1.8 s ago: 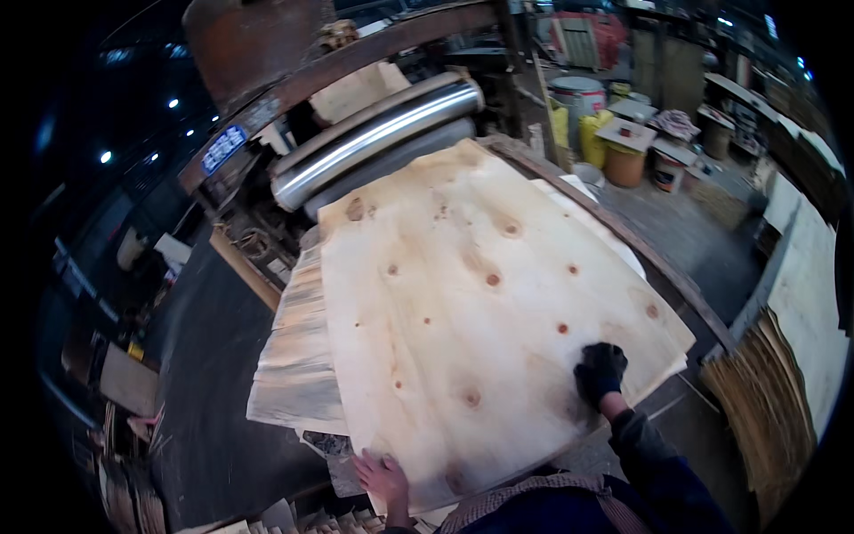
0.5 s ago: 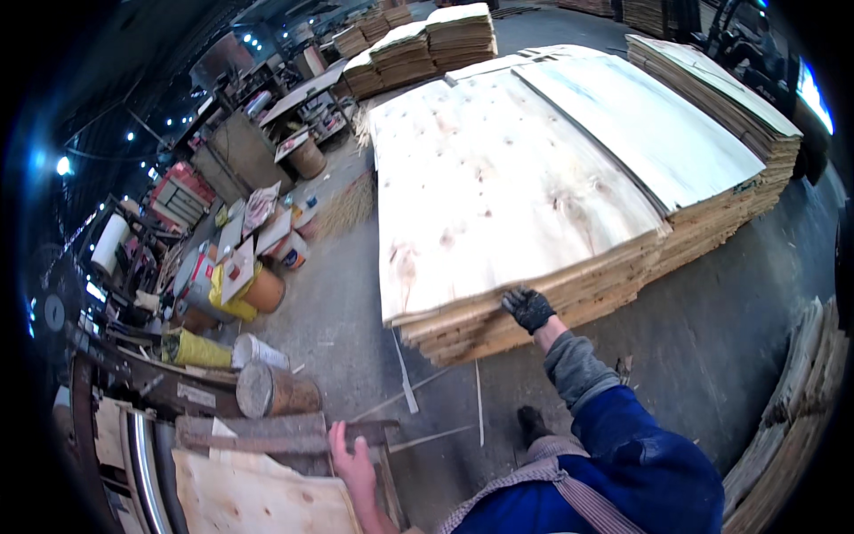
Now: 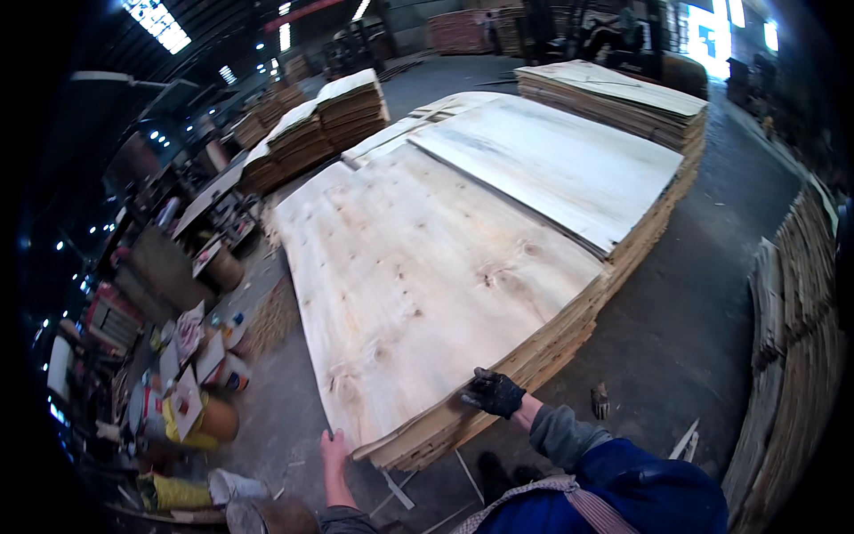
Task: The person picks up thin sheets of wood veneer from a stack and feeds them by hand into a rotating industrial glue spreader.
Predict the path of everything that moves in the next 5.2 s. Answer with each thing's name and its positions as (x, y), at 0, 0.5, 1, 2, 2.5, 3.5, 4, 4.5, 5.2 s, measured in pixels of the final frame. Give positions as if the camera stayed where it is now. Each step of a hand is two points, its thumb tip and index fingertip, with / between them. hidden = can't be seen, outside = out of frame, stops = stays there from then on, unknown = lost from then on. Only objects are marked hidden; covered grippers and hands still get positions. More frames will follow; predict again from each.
bundle of pale veneer sheets: (420, 287) (420, 285) (450, 321) (471, 343) (492, 384) (459, 468) (447, 487) (428, 515) (442, 513)
left hand: (340, 434)/(330, 430) (345, 423)/(339, 422) (414, 504)/(400, 498) (416, 488)/(410, 479) (565, 514)/(547, 511) (627, 506)/(615, 515) (612, 522)/(608, 528) outside (640, 494)/(632, 507)
right hand: (481, 371)/(478, 374) (475, 366)/(472, 370) (563, 416)/(555, 415) (654, 379)/(650, 374) (662, 324)/(653, 324) (550, 309)/(541, 312) (527, 317)/(525, 319) (511, 353)/(507, 356) (516, 351)/(515, 355)

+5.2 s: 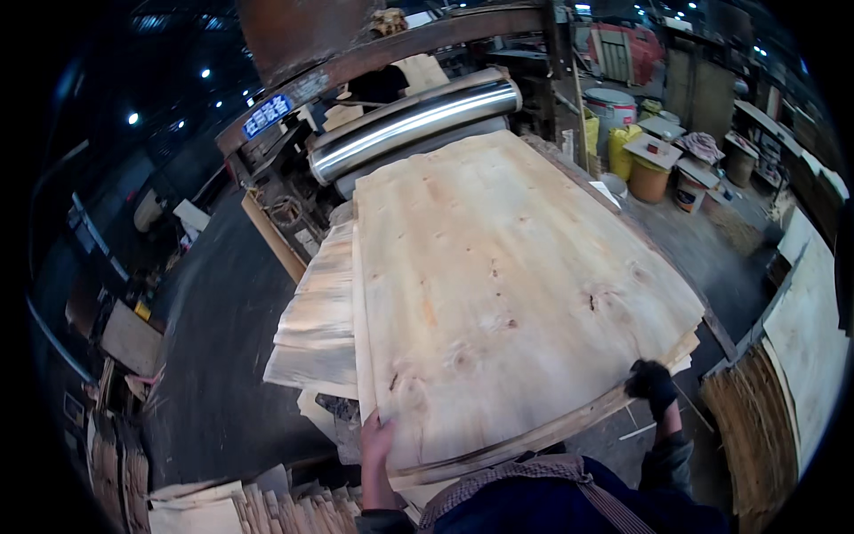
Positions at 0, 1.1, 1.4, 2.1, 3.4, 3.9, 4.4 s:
long wooden stick: (640, 240) (654, 214) (621, 197) (482, 134) (482, 89) (602, 159) (609, 167)
left hand: (393, 421)/(389, 408) (390, 421)/(368, 416) (394, 417)/(373, 414) (399, 424)/(376, 421) (405, 417)/(382, 418) (396, 418)/(373, 416) (395, 419)/(373, 417)
right hand: (639, 365)/(635, 367) (727, 316)/(725, 316) (694, 364)/(685, 356) (544, 224)/(537, 223) (520, 140)/(515, 147) (684, 309)/(678, 295) (690, 307)/(687, 297)

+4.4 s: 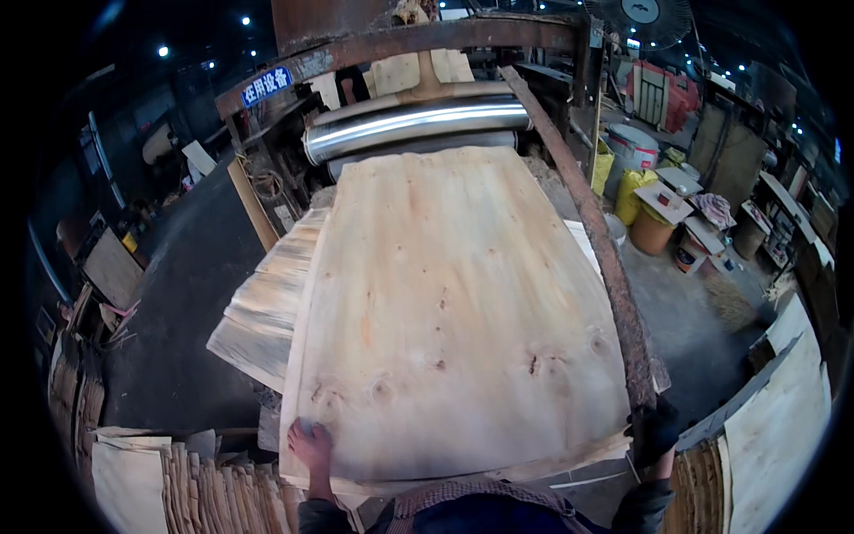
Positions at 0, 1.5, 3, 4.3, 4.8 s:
bundle of pale veneer sheets: (447, 294) (417, 292) (388, 164) hidden hidden
long wooden stick: (598, 234) (594, 282) stops
veneer sheet with reddish knots: hidden (418, 448) (409, 327) (376, 188) hidden
veneer sheet with brown knots: hidden hidden hidden (349, 370) (400, 303)
left hand: (315, 429)/(296, 421) (276, 420)/(272, 404) (260, 420)/(254, 394) (283, 437)/(276, 405) (309, 447)/(292, 429)
right hand: (641, 409)/(642, 396) (497, 407)/(484, 417) (501, 452)/(492, 462) (502, 461)/(486, 466) (494, 411)/(485, 422)

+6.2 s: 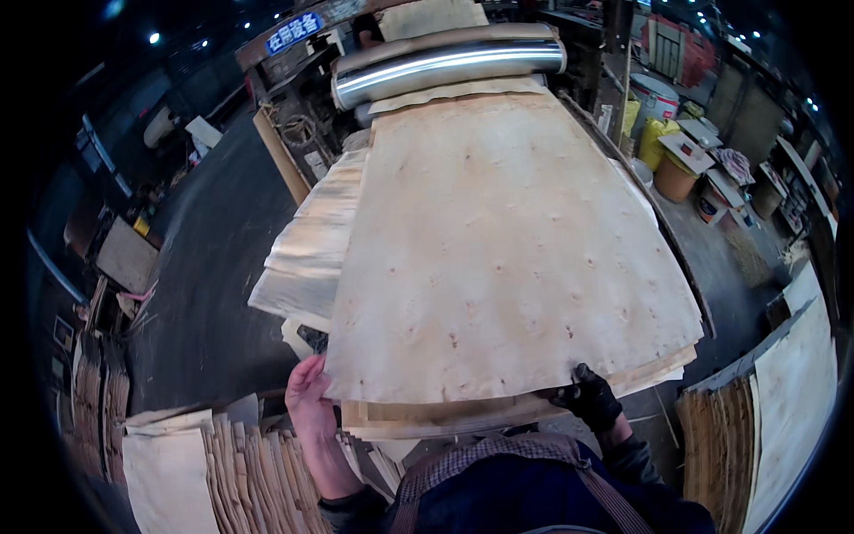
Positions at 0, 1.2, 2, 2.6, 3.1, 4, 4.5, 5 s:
pale speckled veneer sheet: (494, 240) (474, 113) hidden hidden hidden hidden hidden hidden
veneer sheet with small knots: hidden (511, 274) (494, 188) (484, 125) (484, 125) hidden hidden hidden
veneer sheet with brown knots: hidden hidden (507, 369) (507, 288) (501, 247) (490, 150) (466, 109) hidden
veneer sheet with small red knot: hidden hidden hidden hidden hidden (498, 321) (499, 267) (495, 240)
left hand: (325, 378)/(314, 357) (370, 396)/(362, 367) (388, 400)/(360, 377) (376, 398)/(356, 381) (338, 383)/(324, 349) (392, 404)/(371, 383) (364, 393)/(351, 371) (327, 380)/(311, 355)
right hand: (583, 364)/(572, 378) (520, 379)/(505, 379) (545, 300)/(534, 307) (497, 330)/(489, 323) (560, 378)/(547, 392) (504, 266)/(501, 262) (529, 389)/(513, 394) (560, 383)/(548, 389)

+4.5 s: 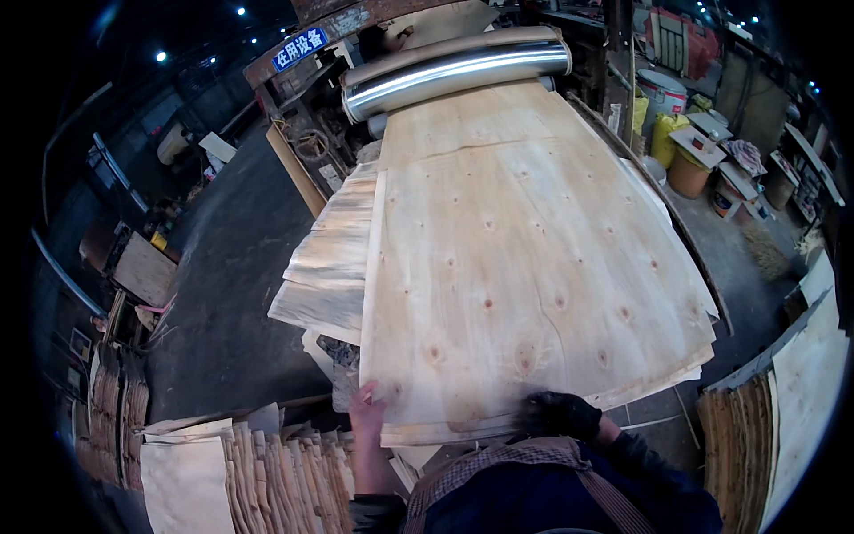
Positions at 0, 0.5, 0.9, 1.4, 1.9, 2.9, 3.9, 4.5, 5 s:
veneer sheet with small red knot: (514, 274) (507, 247) (505, 205) (489, 145) (489, 145) hidden hidden hidden hidden
streaky split veneer sheet: hidden hidden (523, 379) (518, 299) (508, 256) (499, 150) hidden hidden hidden
veneer sheet with round red knots: hidden hidden hidden hidden hidden (523, 314) (502, 248) (497, 172) (474, 127)
veneer sheet with large dark knot: hidden hidden hidden hidden hidden hidden hidden (511, 344) (517, 278)
left hand: (383, 401)/(371, 380) (346, 388)/(331, 365) (388, 403)/(367, 385) (390, 404)/(372, 386) (357, 384)/(347, 359) (389, 398)/(367, 380) (326, 372)/(317, 349) (393, 408)/(364, 389) (369, 404)/(363, 379)
right hand: (547, 394)/(531, 399) (577, 387)/(565, 394) (559, 311)/(553, 317) (516, 327)/(507, 323) (565, 389)/(558, 407) (510, 278)/(505, 280) (575, 394)/(563, 403) (525, 261)/(522, 261) (532, 403)/(516, 404)

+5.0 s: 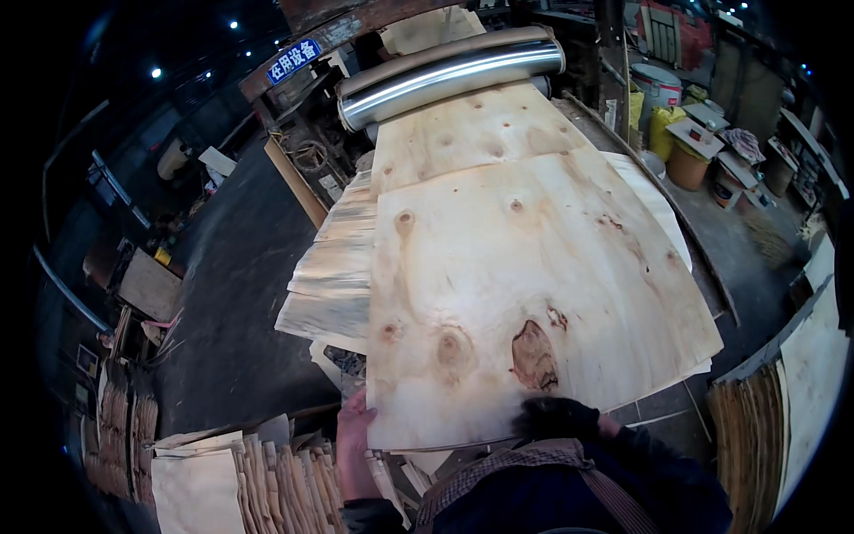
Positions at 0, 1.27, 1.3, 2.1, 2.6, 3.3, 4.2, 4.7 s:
veneer sheet with large dark knot: (520, 280) (492, 160) (492, 157) (492, 157) hidden hidden hidden hidden
veneer sheet with oval knot: hidden (526, 326) (526, 319) (506, 257) (499, 199) (476, 137) hidden hidden
veneer sheet with round red knots: hidden hidden hidden hidden (525, 368) (519, 288) (508, 227) (504, 220)
left hand: (377, 412)/(371, 387) (399, 414)/(378, 396) (397, 414)/(378, 395) (352, 398)/(339, 370) (401, 415)/(367, 396) (366, 413)/(363, 387) (383, 398)/(373, 386) (397, 418)/(387, 406)
right hand: (541, 405)/(524, 406) (523, 290)/(510, 291) (523, 303)/(511, 302) (591, 402)/(575, 410) (551, 292)/(549, 295) (547, 404)/(531, 406) (571, 330)/(564, 336) (566, 321)/(563, 327)

